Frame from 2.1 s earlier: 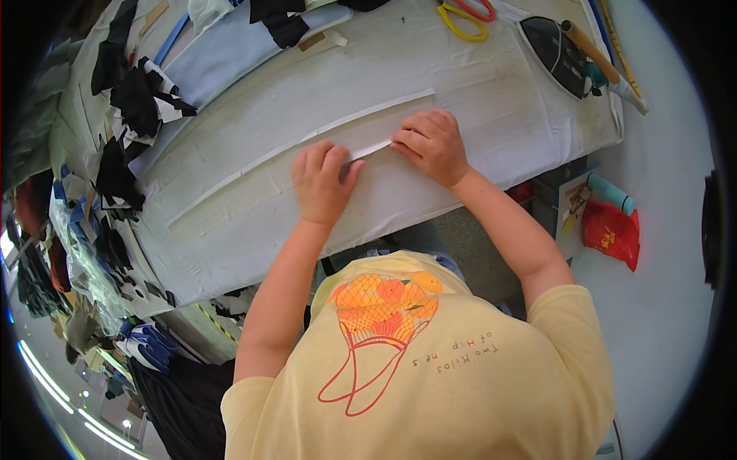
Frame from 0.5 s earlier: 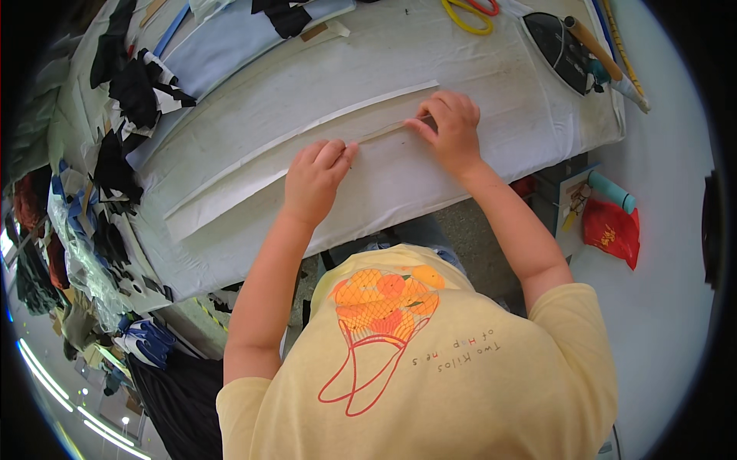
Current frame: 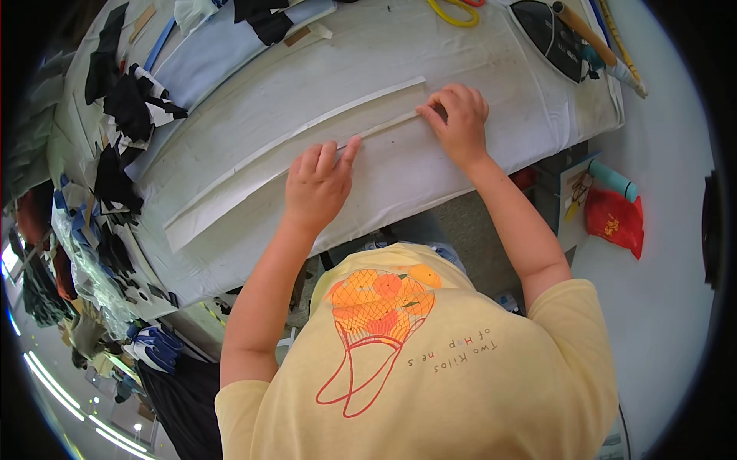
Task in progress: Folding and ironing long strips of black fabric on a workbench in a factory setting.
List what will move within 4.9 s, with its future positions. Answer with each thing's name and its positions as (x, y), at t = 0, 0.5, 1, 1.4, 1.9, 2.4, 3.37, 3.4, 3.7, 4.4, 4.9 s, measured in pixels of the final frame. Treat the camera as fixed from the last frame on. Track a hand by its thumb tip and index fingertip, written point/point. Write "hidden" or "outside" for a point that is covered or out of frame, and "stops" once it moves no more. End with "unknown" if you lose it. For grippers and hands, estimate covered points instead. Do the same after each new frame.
long cream dotted fabric strip: (295, 149) (295, 148) (295, 146) (295, 147) (294, 149) (293, 151) (284, 152) (283, 152) (283, 156) (274, 162) (266, 165)
left hand: (341, 169)/(358, 140) (355, 164)/(376, 128) (357, 164)/(382, 128) unknown
right hand: (420, 110)/(432, 107) (421, 111)/(432, 107) (409, 115)/(436, 92) (441, 110)/(448, 93) (421, 109)/(428, 106) (392, 151)/(382, 127) (328, 199)/(315, 163) (327, 198)/(314, 162) (325, 200)/(312, 164) (293, 218)/(274, 184) (295, 215)/(274, 185)

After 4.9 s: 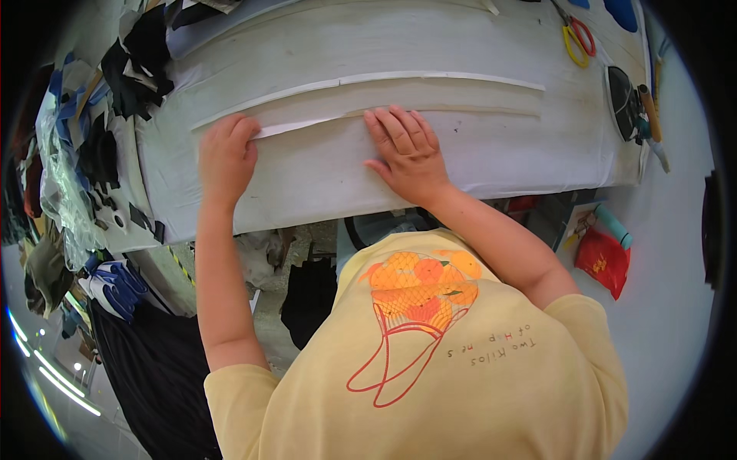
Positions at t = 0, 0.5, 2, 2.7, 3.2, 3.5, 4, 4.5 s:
long cream dotted fabric strip: (364, 94) (360, 95) (351, 96) (349, 95) (343, 99) (339, 97) (332, 100) (325, 100)
left hand: (247, 142)/(253, 129) (267, 136)/(258, 130) (249, 136)/(243, 133) (231, 141)/(224, 139) (215, 143)/(208, 143) (217, 143)/(209, 143) (202, 148)/(190, 142) (297, 131)/(280, 93)
right hand: (370, 160)/(370, 118) (372, 160)/(371, 117) (307, 172)/(293, 131) (285, 178)/(267, 137) (274, 178)/(255, 139) (265, 180)/(245, 142) (232, 187)/(210, 153) (336, 123)/(330, 79)

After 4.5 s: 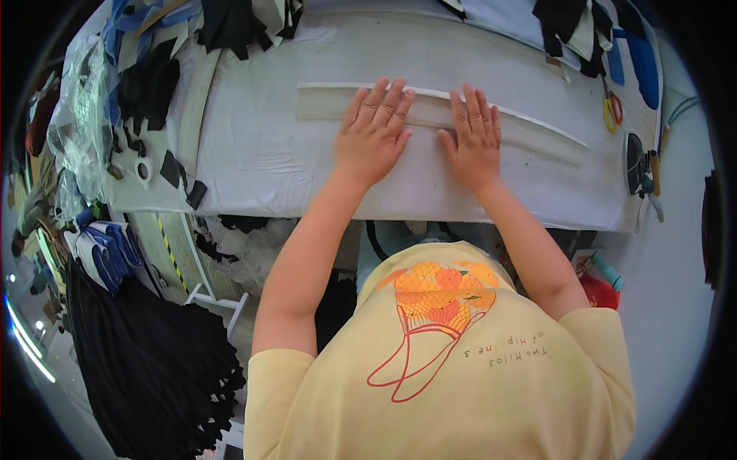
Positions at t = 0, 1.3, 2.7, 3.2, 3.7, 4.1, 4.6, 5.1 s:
long cream dotted fabric strip: (440, 110) (446, 100) (461, 90) (447, 90) (452, 125) (445, 126) (448, 130) (442, 138)
left hand: (403, 129)/(407, 89) (378, 110)/(381, 88) (408, 105)/(407, 94) (374, 88)/(373, 84) (382, 107)/(373, 105) (379, 102)/(362, 98) (392, 105)/(376, 102) (384, 111)/(362, 106)
right hand: (438, 133)/(451, 94) (509, 133)/(505, 118) (521, 124)/(520, 116) (535, 132)/(530, 117) (554, 146)/(552, 148) (544, 139)/(548, 144) (545, 141)/(549, 145) (540, 137)/(545, 144)

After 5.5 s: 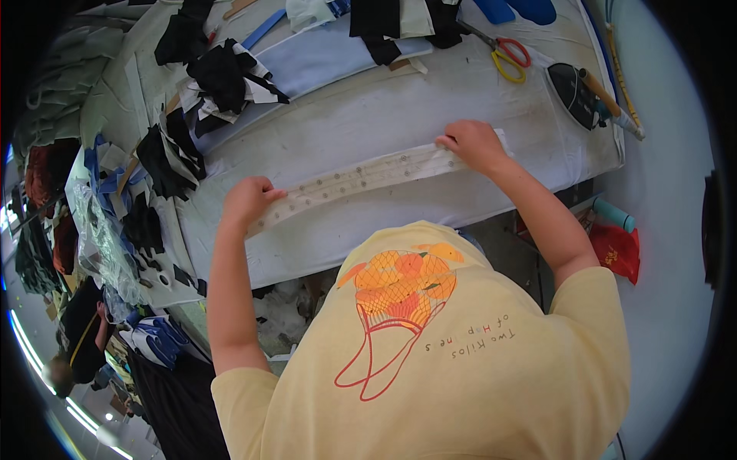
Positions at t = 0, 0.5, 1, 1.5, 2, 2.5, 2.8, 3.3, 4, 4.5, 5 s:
long cream dotted fabric strip: (362, 178) (366, 176) (373, 177) (381, 172) (368, 176) (365, 172) (376, 169) (338, 171) stops
steam iron with wooden handle: (578, 94) (578, 94) (578, 94) (578, 94) (578, 94) (578, 94) (578, 94) (574, 92) (396, 162) (499, 144) (428, 166)
left hand: (284, 195)/(269, 198) (345, 192)/(346, 165) (430, 185)/(433, 148) (443, 175)/(446, 140) (307, 205)/(284, 181) (273, 207)/(250, 192) (368, 192)/(361, 163) unknown
right hand: (439, 138)/(452, 140) (456, 137)/(471, 137) (486, 131)/(493, 133) (458, 164)/(465, 131) (474, 159)/(478, 128) (472, 150)/(477, 122) (429, 178)/(422, 147) (581, 86)/(592, 73) (386, 169)/(383, 162) (499, 146)/(501, 138) (417, 177)/(427, 147)

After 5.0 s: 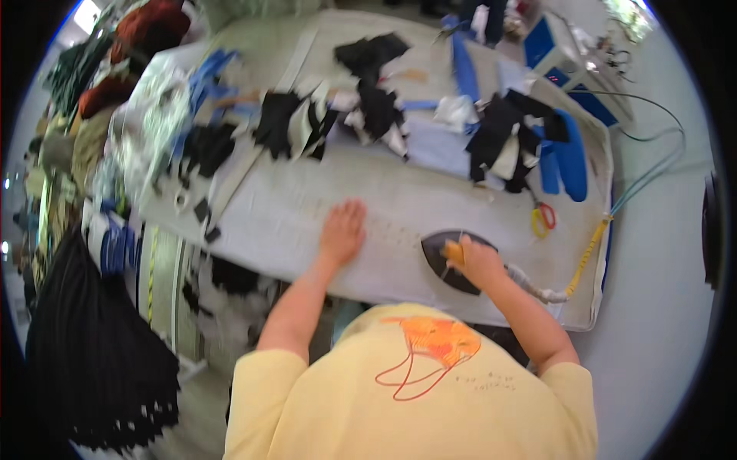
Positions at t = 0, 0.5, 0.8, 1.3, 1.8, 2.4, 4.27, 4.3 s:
long cream dotted fabric strip: (382, 230) (382, 230) (382, 230) (382, 230) (395, 240) (392, 251) (355, 144) (351, 142)
steam iron with wooden handle: (459, 260) (319, 211) (371, 229) (528, 279) (551, 276) stops
left hand: (359, 231)/(360, 206) (270, 217)/(262, 198) (271, 217)/(265, 202) (334, 222)/(338, 209) (324, 216)/(322, 209) (347, 232)/(341, 229) (212, 122)/(214, 120) (208, 120)/(211, 117)
right hand: (447, 265)/(463, 248) (304, 216)/(313, 205) (359, 239)/(368, 224) (531, 279)/(534, 278) (545, 273)/(559, 262) (454, 270)/(451, 251) (470, 171)/(470, 171) (466, 167)/(465, 167)

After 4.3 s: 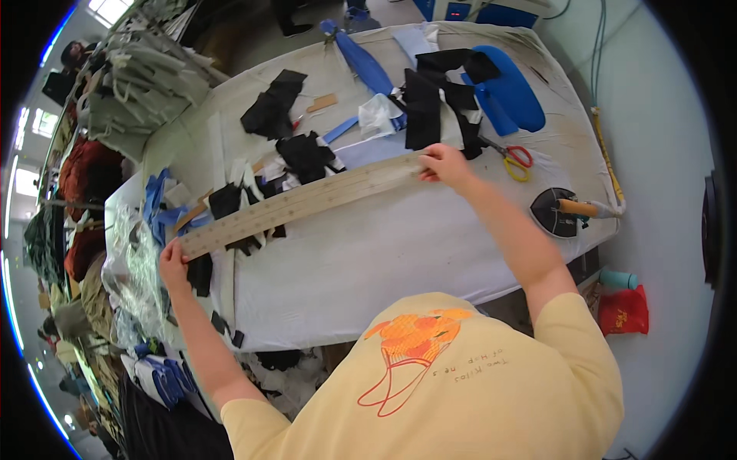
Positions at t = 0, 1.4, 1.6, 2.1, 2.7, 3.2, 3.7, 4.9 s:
long black fabric strip: (421, 112) (440, 198) (441, 207) (424, 240) (434, 178) (438, 150) (452, 162) (450, 220)
plain beige fabric piece: (450, 127) hidden hidden (412, 162) (409, 174) (407, 184) stops
left hand: (177, 242)/(178, 238) (425, 133)/(434, 123) (439, 153)/(437, 160) (432, 213)/(433, 186) (433, 129)/(432, 95) (411, 129)/(400, 115) (431, 123)/(457, 124) (250, 206)/(242, 175)
right hand: (421, 159)/(421, 158) (464, 238)/(459, 228) (456, 255)/(456, 232) (448, 279)/(442, 281) (475, 245)/(485, 237) (490, 158)/(490, 167) (493, 172)/(492, 165) (567, 246)/(587, 250)

